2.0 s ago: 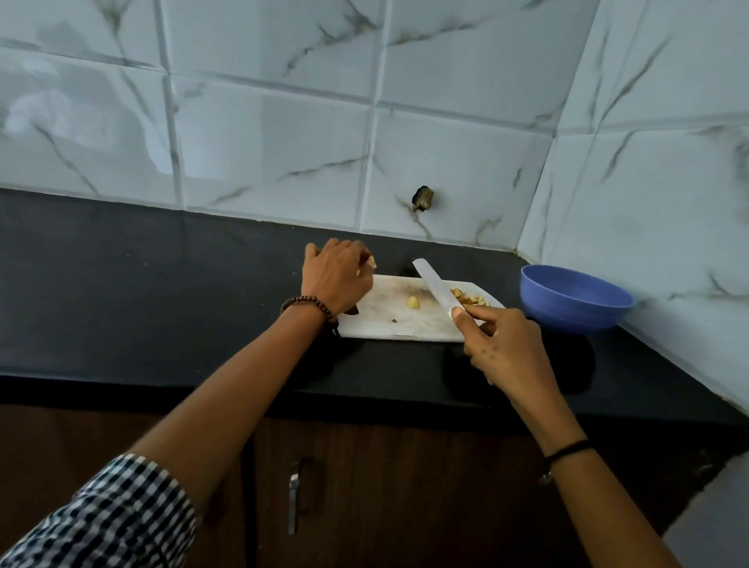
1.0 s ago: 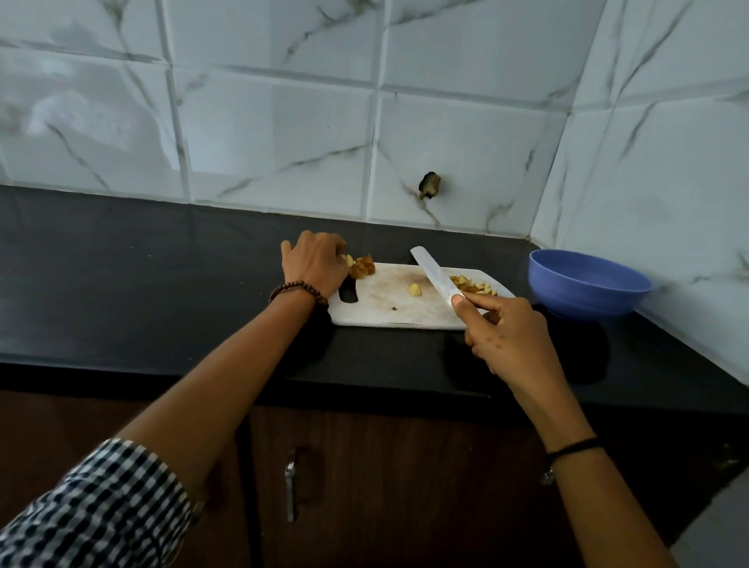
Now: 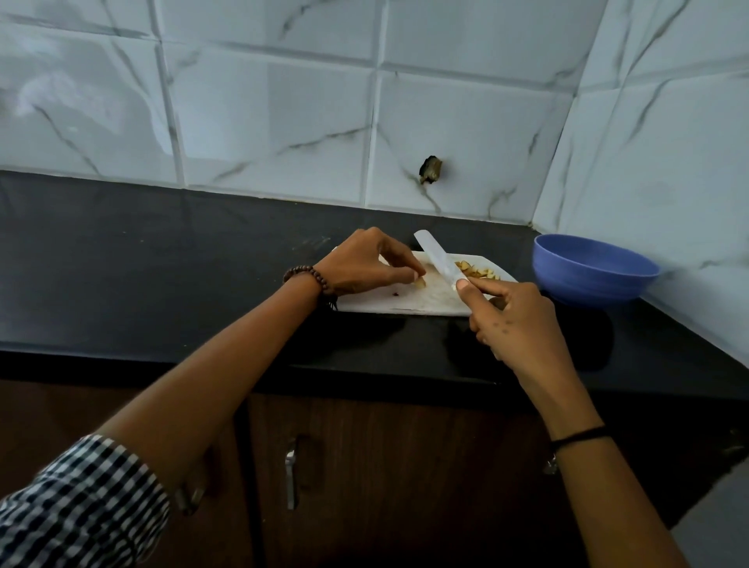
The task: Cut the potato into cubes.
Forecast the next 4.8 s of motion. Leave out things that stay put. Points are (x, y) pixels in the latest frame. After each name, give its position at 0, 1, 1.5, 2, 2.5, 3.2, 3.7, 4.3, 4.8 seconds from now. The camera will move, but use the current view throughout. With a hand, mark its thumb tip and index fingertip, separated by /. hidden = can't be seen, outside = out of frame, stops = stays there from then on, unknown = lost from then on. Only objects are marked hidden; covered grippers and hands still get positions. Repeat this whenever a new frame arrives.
kitchen knife with black handle: (453, 275) (446, 284) (439, 278) (444, 295) (453, 285) (459, 290) (451, 289) (445, 297) (477, 289)
left hand: (416, 273)/(423, 271) (427, 274)/(423, 270) (420, 273)/(420, 269) (416, 270)/(415, 268) (427, 272)/(417, 267) (427, 281)/(431, 277) (425, 282)/(429, 278) (424, 280)/(428, 278) (406, 251)/(417, 245)
right hand: (464, 278)/(462, 269) (450, 279)/(452, 272) (438, 277)/(443, 288) (445, 292)/(446, 294) (461, 284)/(462, 277) (462, 290)/(468, 278) (455, 291)/(457, 289) (442, 308)/(455, 303) (480, 289)/(480, 279)

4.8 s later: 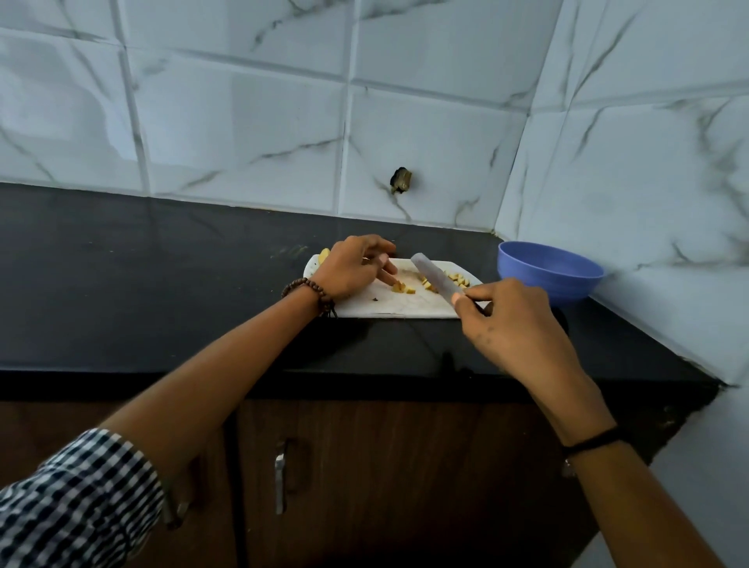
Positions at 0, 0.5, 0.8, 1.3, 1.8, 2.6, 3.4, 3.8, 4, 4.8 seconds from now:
kitchen knife with black handle: (451, 292) (446, 300) (444, 289) (424, 277) (423, 282) (426, 280) (426, 282) (420, 286) (419, 286) (399, 278)
yellow potato wedge: (323, 255) (323, 255) (323, 255) (327, 253) (319, 252) (391, 280) stops
left hand: (383, 258)/(393, 252) (327, 230)/(334, 229) (311, 240)/(320, 240) (324, 246)/(326, 238) (314, 250)/(315, 245) (371, 277)/(392, 267) (388, 280)/(390, 272) (395, 281)/(389, 273) (394, 279)/(389, 271) (388, 276)/(391, 272)
right hand: (453, 291)/(453, 283) (450, 299)/(455, 290) (452, 291)/(455, 279) (430, 278)/(433, 271) (429, 280)/(431, 272) (436, 277)/(434, 275) (434, 280)/(434, 273) (425, 284)/(426, 279) (421, 283)/(422, 279) (404, 284)/(406, 278)

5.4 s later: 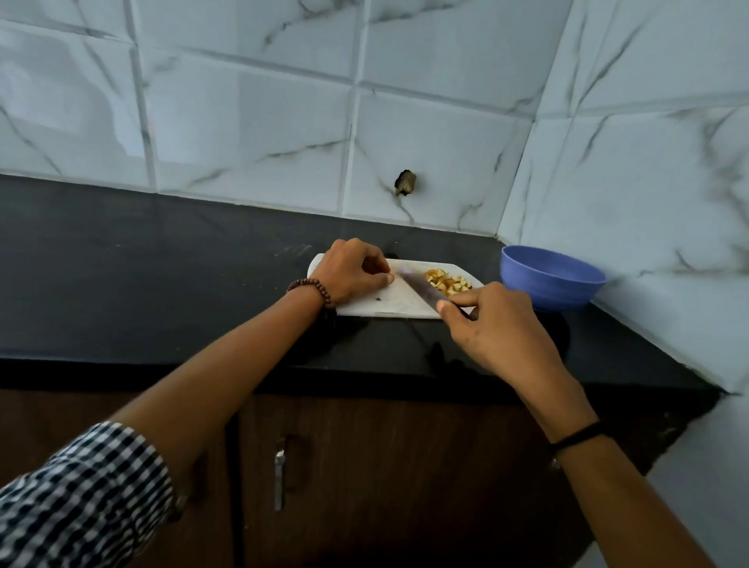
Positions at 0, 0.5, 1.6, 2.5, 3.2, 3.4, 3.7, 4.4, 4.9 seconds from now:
kitchen knife with black handle: (437, 299) (402, 300) (440, 283) (418, 288) (428, 282) (417, 285) (416, 282) (411, 290) (425, 300)
yellow potato wedge: (392, 278) (370, 253) (395, 278) (398, 280) (396, 278) stops
left hand: (392, 276)/(388, 271) (367, 250)/(368, 243) (395, 276)/(397, 267) (394, 276)/(396, 270) (395, 277)/(395, 274) (393, 275)/(397, 272) (393, 275)/(395, 271) (392, 276)/(394, 271) (384, 269)/(390, 262)
right hand: (439, 298)/(441, 291) (409, 296)/(408, 315) (440, 283)/(443, 285) (419, 288)/(431, 293) (431, 279)/(435, 283) (421, 284)/(425, 290) (415, 282)/(422, 291) (413, 287)/(422, 290) (430, 298)/(436, 298)

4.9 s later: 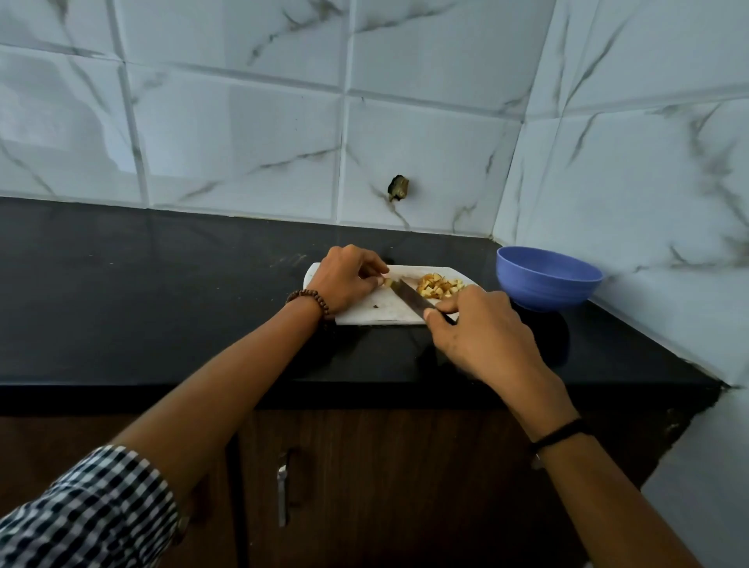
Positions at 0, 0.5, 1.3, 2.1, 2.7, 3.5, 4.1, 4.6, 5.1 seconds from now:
kitchen knife with black handle: (423, 307) (408, 305) (418, 284) (410, 290) (420, 305) (401, 290) (414, 311) (396, 302) (434, 299)
small brown-skinned potato piece: hidden (361, 291) (380, 284) (384, 282) (379, 284) (379, 284) (380, 285) (385, 284) hidden
left hand: (380, 276)/(385, 269) (355, 248)/(363, 243) (383, 291)/(380, 276) (382, 282)/(380, 276) (377, 279)/(377, 276) (377, 278)/(376, 279) (372, 278)/(375, 277) (345, 253)/(352, 251) (313, 254)/(323, 251)
right hand: (427, 305)/(433, 303) (410, 301)/(418, 302) (419, 283)/(421, 286) (413, 288)/(410, 297) (425, 303)/(432, 303) (403, 287)/(413, 301) (419, 312)/(421, 317) (400, 299)/(407, 306) (440, 296)/(441, 298)

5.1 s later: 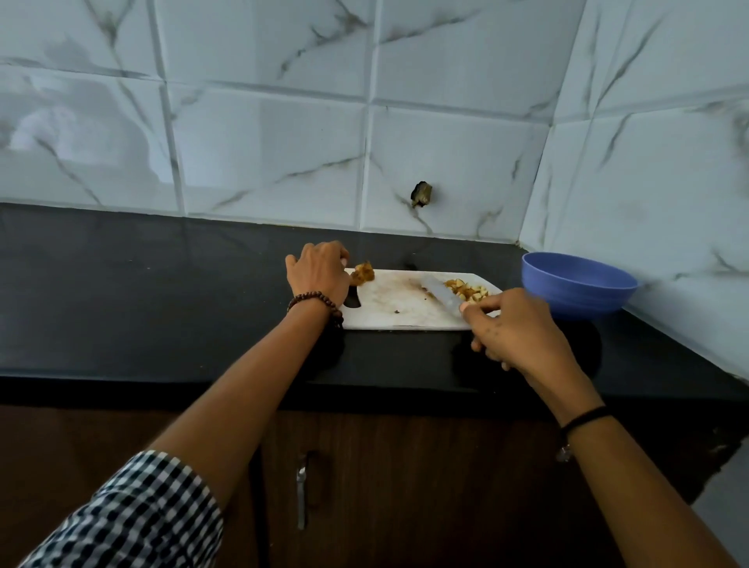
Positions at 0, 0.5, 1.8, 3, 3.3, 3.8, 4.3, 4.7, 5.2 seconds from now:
kitchen knife with black handle: (455, 305) (442, 303) (446, 300) (413, 289) (416, 304) (440, 300) (447, 291) (449, 293) (447, 303)
brown-skinned potato chunk: (364, 273) (364, 270) (399, 292) (402, 291) (401, 289) (408, 292) stops
left hand: (335, 259)/(345, 256) (366, 266)/(350, 272) (402, 292)/(391, 287) (401, 283)/(399, 279) (400, 280)/(398, 279) (372, 264)/(375, 264) (370, 262)/(379, 257) (411, 286)/(413, 285) (411, 300)/(409, 286)
right hand: (461, 302)/(462, 304) (447, 302)/(447, 317) (451, 297)/(449, 314) (419, 296)/(422, 292) (417, 315)/(424, 303) (443, 299)/(442, 292) (453, 290)/(453, 285) (455, 291)/(455, 286) (449, 299)/(453, 298)

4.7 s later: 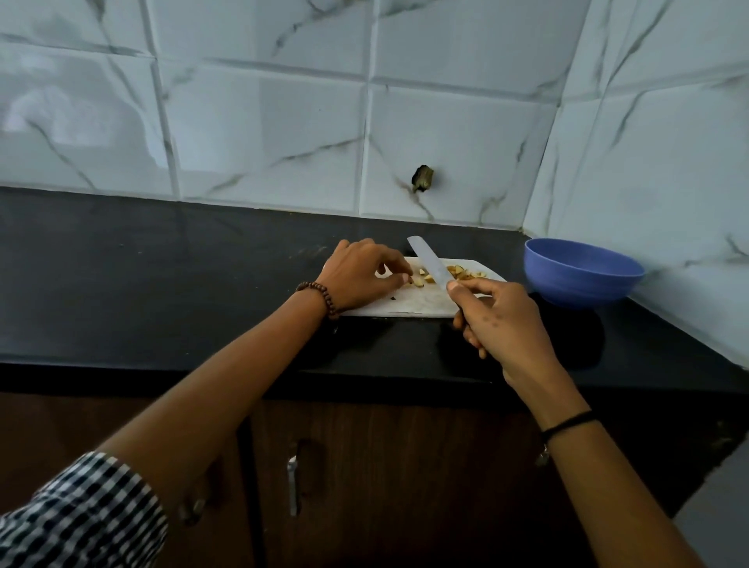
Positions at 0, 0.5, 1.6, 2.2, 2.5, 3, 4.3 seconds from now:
kitchen knife with black handle: (447, 280) (445, 291) (420, 281) (416, 282) (422, 297) (445, 288) (457, 275)
left hand: (408, 273)/(410, 272) (407, 287)/(406, 273) (407, 277)/(396, 278) (404, 278)/(396, 277) (401, 278)/(395, 278) (402, 271)/(396, 272) (415, 282)/(417, 277)
right hand: (453, 279)/(453, 273) (447, 287)/(451, 285) (423, 283)/(427, 267) (417, 284)/(419, 278) (425, 297)/(428, 292) (453, 288)/(451, 279) (444, 282)/(451, 282)

